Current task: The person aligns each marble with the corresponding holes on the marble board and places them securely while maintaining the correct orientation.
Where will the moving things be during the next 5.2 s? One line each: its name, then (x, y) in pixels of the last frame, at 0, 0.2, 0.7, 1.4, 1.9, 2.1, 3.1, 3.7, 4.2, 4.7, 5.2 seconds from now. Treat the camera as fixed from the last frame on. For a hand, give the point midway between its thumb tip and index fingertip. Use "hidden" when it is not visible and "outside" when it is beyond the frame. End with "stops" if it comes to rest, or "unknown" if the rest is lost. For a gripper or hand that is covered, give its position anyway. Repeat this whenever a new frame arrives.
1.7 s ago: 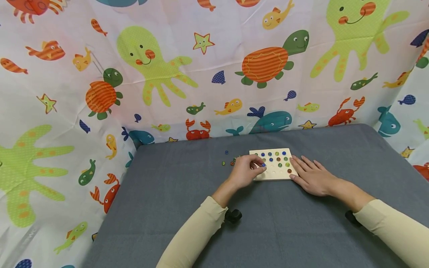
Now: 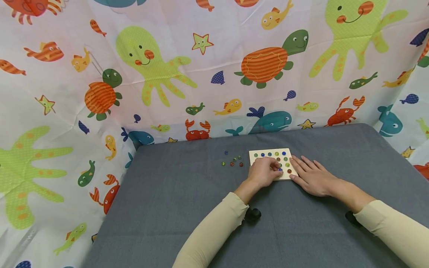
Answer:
left hand: (282, 169) (282, 169) (283, 170) (268, 165) (250, 167) (243, 167) (226, 164) (226, 164) (226, 164) (225, 164) (229, 162)

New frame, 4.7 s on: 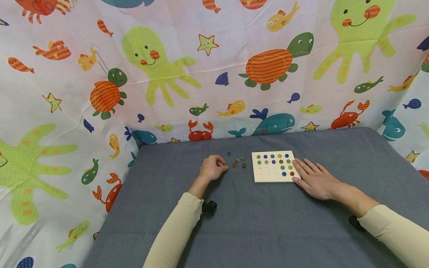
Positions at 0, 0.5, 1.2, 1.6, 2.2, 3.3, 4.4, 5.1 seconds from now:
yellow-green marble: (226, 165) (230, 164) (247, 165) (257, 165) (265, 166) (273, 167) stops
left hand: (228, 165) (232, 163) (249, 164) (259, 164) (267, 165) (274, 166) stops

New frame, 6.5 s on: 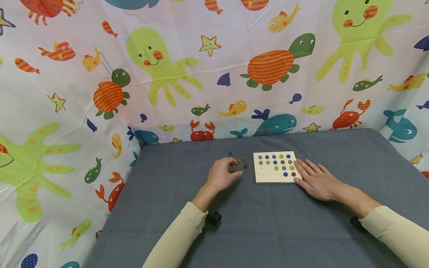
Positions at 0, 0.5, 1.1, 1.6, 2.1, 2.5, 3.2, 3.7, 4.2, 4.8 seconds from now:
red marble: (235, 166) (235, 166) (236, 165) (236, 165) (235, 165) (235, 166) (241, 167) (255, 169) (267, 171) (275, 172)
left hand: (242, 168) (237, 167) (238, 165) (239, 164) (238, 165) (238, 166) (243, 167) (256, 169) (269, 171) (277, 172)

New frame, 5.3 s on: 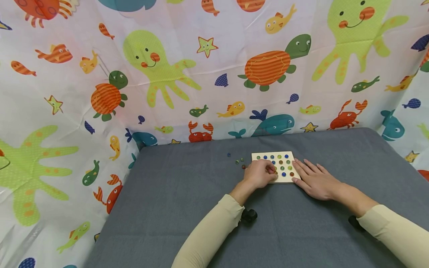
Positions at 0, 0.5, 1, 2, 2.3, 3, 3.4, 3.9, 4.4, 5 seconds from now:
red marble: (243, 167) (243, 167) (243, 167) (243, 167) (244, 167) (244, 167) (246, 167) (254, 167) (262, 166) (267, 167)
left hand: (277, 173) (274, 174) (250, 168) (246, 166) (247, 167) (247, 168) (249, 167) (256, 166) (264, 166) (268, 167)

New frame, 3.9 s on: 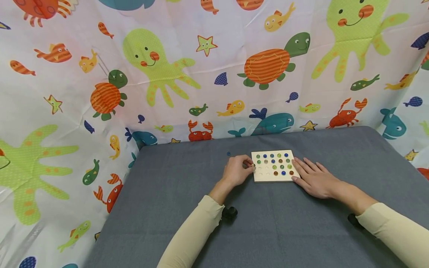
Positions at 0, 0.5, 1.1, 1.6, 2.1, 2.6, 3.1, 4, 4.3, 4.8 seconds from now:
red marble: (253, 166) (261, 165) (266, 165) stops
left hand: (255, 165) (264, 165) (267, 165) (268, 166) (262, 166) (241, 160) stops

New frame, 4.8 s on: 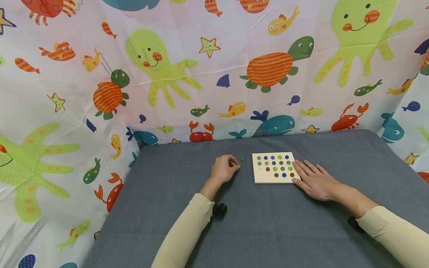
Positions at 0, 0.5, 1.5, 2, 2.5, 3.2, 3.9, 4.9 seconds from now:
green marble: (238, 165) (243, 166) (265, 173) (267, 174) stops
left hand: (240, 164) (245, 166) (266, 172) (269, 173) (270, 174) (252, 169) (244, 160) (245, 161)

